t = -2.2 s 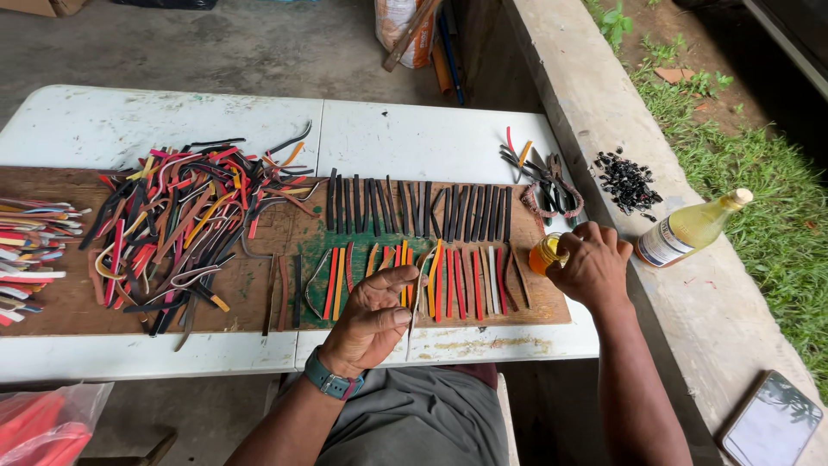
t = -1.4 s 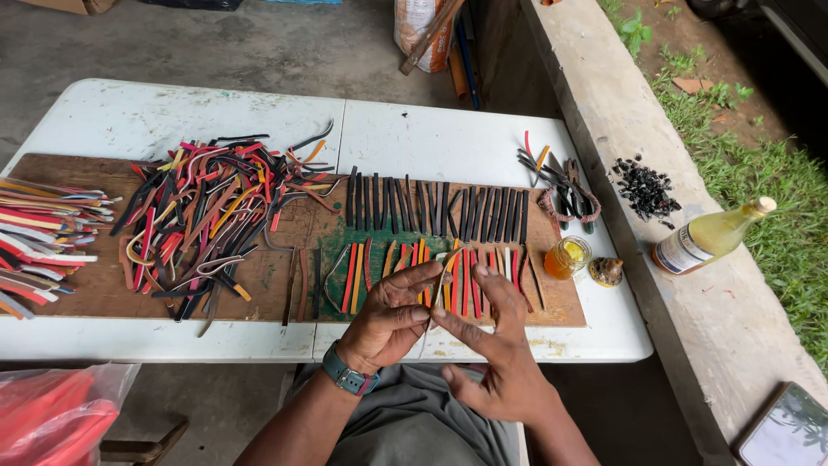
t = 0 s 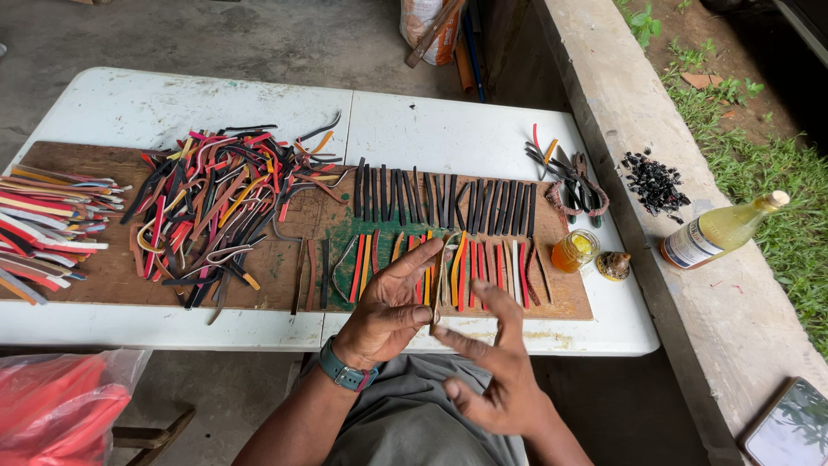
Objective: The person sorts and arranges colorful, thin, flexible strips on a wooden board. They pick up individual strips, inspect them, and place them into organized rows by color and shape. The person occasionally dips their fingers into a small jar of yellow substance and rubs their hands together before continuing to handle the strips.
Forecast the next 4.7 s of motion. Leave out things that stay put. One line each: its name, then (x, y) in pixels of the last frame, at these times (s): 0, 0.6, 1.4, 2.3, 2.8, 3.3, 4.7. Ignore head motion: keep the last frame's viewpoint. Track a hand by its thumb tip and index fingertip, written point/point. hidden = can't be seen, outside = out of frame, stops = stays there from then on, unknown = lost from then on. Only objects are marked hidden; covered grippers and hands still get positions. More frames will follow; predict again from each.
thin tan leather strip: (439, 293) (423, 317) (483, 334) (327, 272) (438, 270) (554, 296) hidden
glue-crusted jar lid: (612, 265) (612, 265) (612, 265) (612, 265) (612, 265) hidden (638, 265)
left hand: (424, 313)/(439, 242) (416, 333)/(435, 261) (470, 357)/(500, 304) (317, 304)/(303, 275) (420, 303)/(414, 273) (543, 326)/(535, 291) (567, 265)/(575, 229)
right hand: (450, 392)/(442, 343) (444, 325)/(450, 275) (496, 288)/(498, 233) (332, 238)/(327, 198) (454, 240)/(441, 194) (562, 258)/(541, 216) (632, 276)/(640, 253)

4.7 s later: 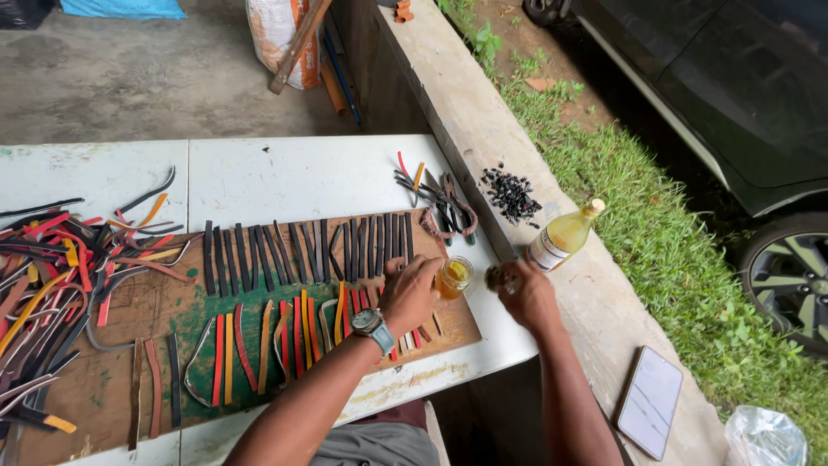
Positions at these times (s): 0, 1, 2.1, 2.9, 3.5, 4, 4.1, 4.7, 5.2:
small glass jar of yellow glue: (452, 278) (453, 274) (401, 345) (286, 344) (310, 340) (417, 344) (451, 308) (488, 268) (488, 268)
glue-crusted jar lid: (502, 278) (470, 267) (425, 323) (296, 314) (315, 311) (430, 329) (473, 301) (497, 258) (497, 258)
left hand: (439, 293)/(440, 256) (412, 265)/(429, 267) (393, 386)/(417, 354) (308, 354)/(273, 297) (340, 381)/(324, 305) (419, 369)/(405, 290) (421, 376)/(410, 300) (372, 360)/(363, 328) (236, 330)/(280, 296)
right hand: (500, 288)/(503, 265) (461, 281)/(474, 246) (448, 340)/(433, 300) (318, 340)/(319, 312) (376, 381)/(406, 306) (407, 353)/(453, 293) (440, 318)/(489, 270) (497, 273)/(553, 246) (265, 377)/(261, 359)

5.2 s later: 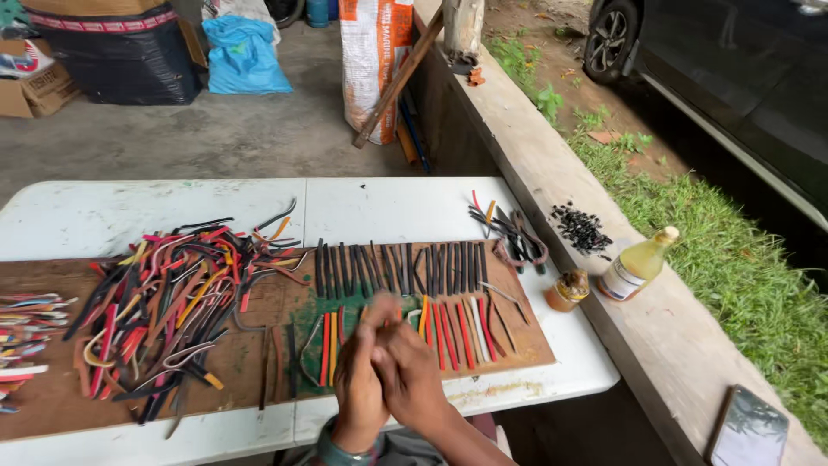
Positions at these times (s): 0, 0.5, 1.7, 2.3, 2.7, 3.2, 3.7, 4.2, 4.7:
left hand: (356, 313)/(386, 291) (244, 301)/(241, 265) (307, 300)/(284, 264) (318, 303)/(293, 279) (337, 316)/(380, 291) (276, 299)/(286, 245) (314, 301)/(296, 247) (339, 299)/(316, 271) (290, 302)/(312, 252)
right hand: (372, 358)/(366, 344) (278, 414)/(271, 333) (335, 377)/(323, 310) (352, 377)/(331, 328) (345, 379)/(344, 373) (340, 339)/(320, 289) (318, 382)/(319, 317) (349, 371)/(344, 314) (372, 345)/(348, 306)

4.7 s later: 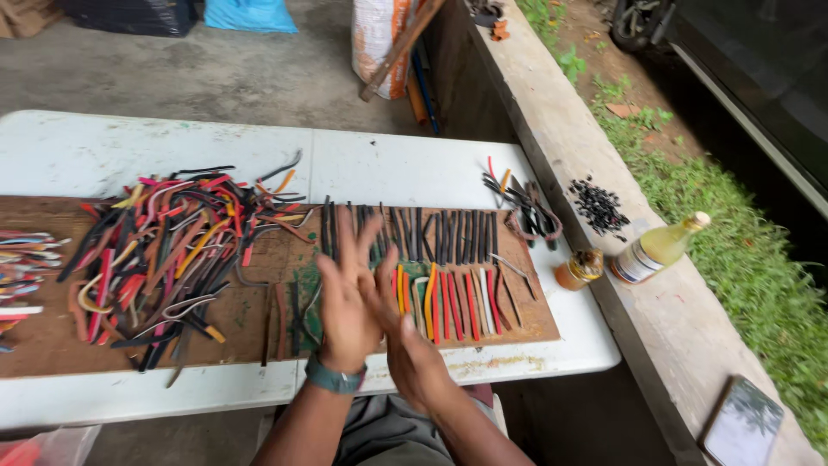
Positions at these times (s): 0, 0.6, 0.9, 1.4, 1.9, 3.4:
left hand: (319, 268)/(339, 217) (356, 288)/(332, 248) (334, 285)/(331, 263) (317, 283)/(356, 237) (343, 309)/(334, 243) (448, 254)/(484, 229)
right hand: (405, 318)/(374, 275) (377, 351)/(368, 296) (376, 364)/(358, 317) (350, 375)/(358, 301) (357, 345)/(353, 282) (565, 353)/(488, 312)

